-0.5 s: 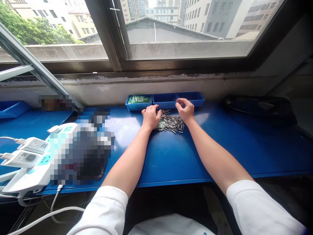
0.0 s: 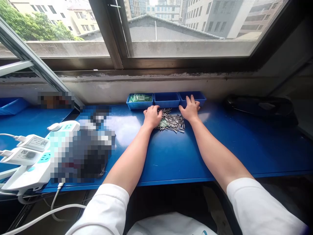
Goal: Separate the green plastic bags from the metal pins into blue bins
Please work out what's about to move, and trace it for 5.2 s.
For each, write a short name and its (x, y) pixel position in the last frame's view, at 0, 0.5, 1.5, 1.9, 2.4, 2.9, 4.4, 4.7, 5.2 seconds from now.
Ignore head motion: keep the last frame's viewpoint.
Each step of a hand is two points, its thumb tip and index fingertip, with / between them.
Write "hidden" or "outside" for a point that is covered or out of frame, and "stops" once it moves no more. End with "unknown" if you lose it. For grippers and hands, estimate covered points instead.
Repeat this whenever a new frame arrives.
metal pin: hidden hidden (169, 110) (168, 111) (187, 93) hidden hidden hidden hidden
metal pin: hidden hidden hidden hidden hidden hidden (167, 111) (167, 110) (188, 93)
left hand: (161, 111)/(160, 108) (163, 113)/(164, 111) (166, 112)/(167, 112) (165, 112)/(166, 112) (161, 111)/(161, 107) (162, 112)/(162, 110) (168, 114)/(169, 112) (167, 113)/(168, 113) (162, 111)/(161, 108)
right hand: (180, 106)/(185, 97) (167, 115)/(167, 112) (171, 108)/(172, 110) (170, 111)/(170, 112) (183, 106)/(185, 96) (180, 107)/(183, 98) (167, 108)/(172, 117) (167, 108)/(169, 113) (183, 104)/(187, 96)

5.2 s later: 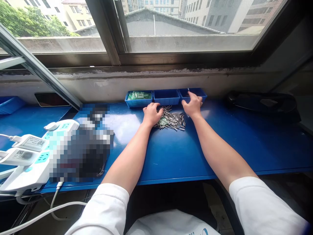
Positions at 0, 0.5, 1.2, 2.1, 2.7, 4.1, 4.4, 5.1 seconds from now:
left hand: (162, 109)/(161, 105) (163, 111)/(163, 109) (163, 112)/(164, 111) (163, 113)/(165, 114) (163, 111)/(165, 112) (162, 110)/(162, 106) (162, 110)/(162, 107) (163, 111)/(164, 110)
right hand: (183, 101)/(187, 93) (171, 109)/(171, 106) (167, 113)/(168, 115) (166, 115)/(166, 114) (167, 110)/(165, 110) (183, 102)/(193, 94) (178, 102)/(182, 97) (168, 113)/(167, 114)

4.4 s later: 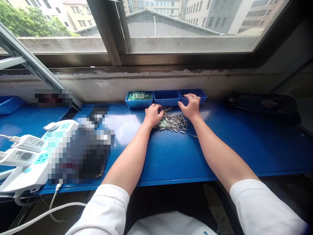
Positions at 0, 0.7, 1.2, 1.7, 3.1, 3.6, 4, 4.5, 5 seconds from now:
metal pin: hidden hidden hidden hidden hidden (167, 113) (167, 109) (168, 105) hidden
right hand: (179, 103)/(182, 98) (169, 114)/(167, 115) (169, 109)/(167, 111) (169, 104)/(169, 108) (167, 115)/(166, 115) (168, 114)/(167, 114) (168, 107)/(168, 111) (171, 103)/(171, 106) (182, 106)/(187, 96)

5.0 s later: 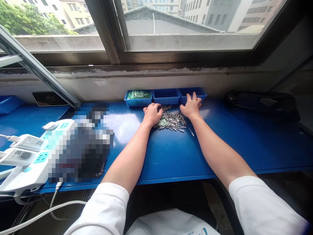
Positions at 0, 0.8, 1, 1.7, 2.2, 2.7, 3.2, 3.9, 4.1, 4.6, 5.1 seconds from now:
right hand: (181, 104)/(186, 95) (167, 113)/(166, 114) (166, 114)/(166, 115) (170, 111)/(170, 114) (168, 103)/(168, 105) (166, 106)/(166, 107) (170, 106)/(174, 95) (168, 110)/(168, 107) (166, 113)/(166, 112) (167, 109)/(166, 111) (167, 113)/(167, 114)

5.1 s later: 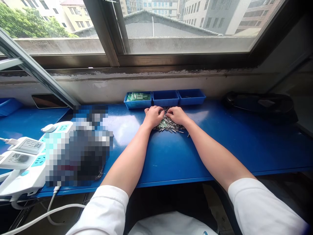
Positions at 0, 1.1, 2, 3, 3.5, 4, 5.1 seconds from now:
left hand: (163, 111)/(164, 112) (169, 112)/(169, 113) (161, 107)/(159, 103) (160, 109)/(160, 105) (165, 113)/(168, 109) (165, 111)/(165, 111) (161, 111)/(162, 110)
right hand: (166, 115)/(166, 116) (165, 103)/(169, 103) (170, 106)/(172, 97) (165, 115)/(165, 115) (165, 110)/(166, 112) (167, 105)/(168, 110) (166, 114)/(166, 109)

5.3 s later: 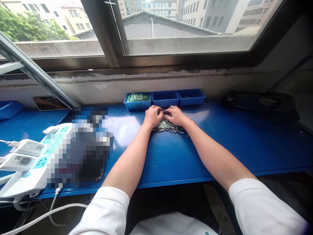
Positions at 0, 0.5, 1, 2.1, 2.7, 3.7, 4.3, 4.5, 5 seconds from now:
metal pin: hidden hidden (165, 111) (176, 93) hidden hidden hidden hidden hidden
metal pin: hidden hidden hidden hidden hidden (165, 110) (165, 108) (166, 108) (186, 91)
right hand: (164, 116)/(163, 113) (166, 115)/(165, 116) (166, 112)/(166, 113) (171, 108)/(174, 96) (167, 113)/(169, 108) (165, 111)/(165, 110) (166, 106)/(168, 108) (167, 106)/(168, 109) (179, 102)/(184, 94)

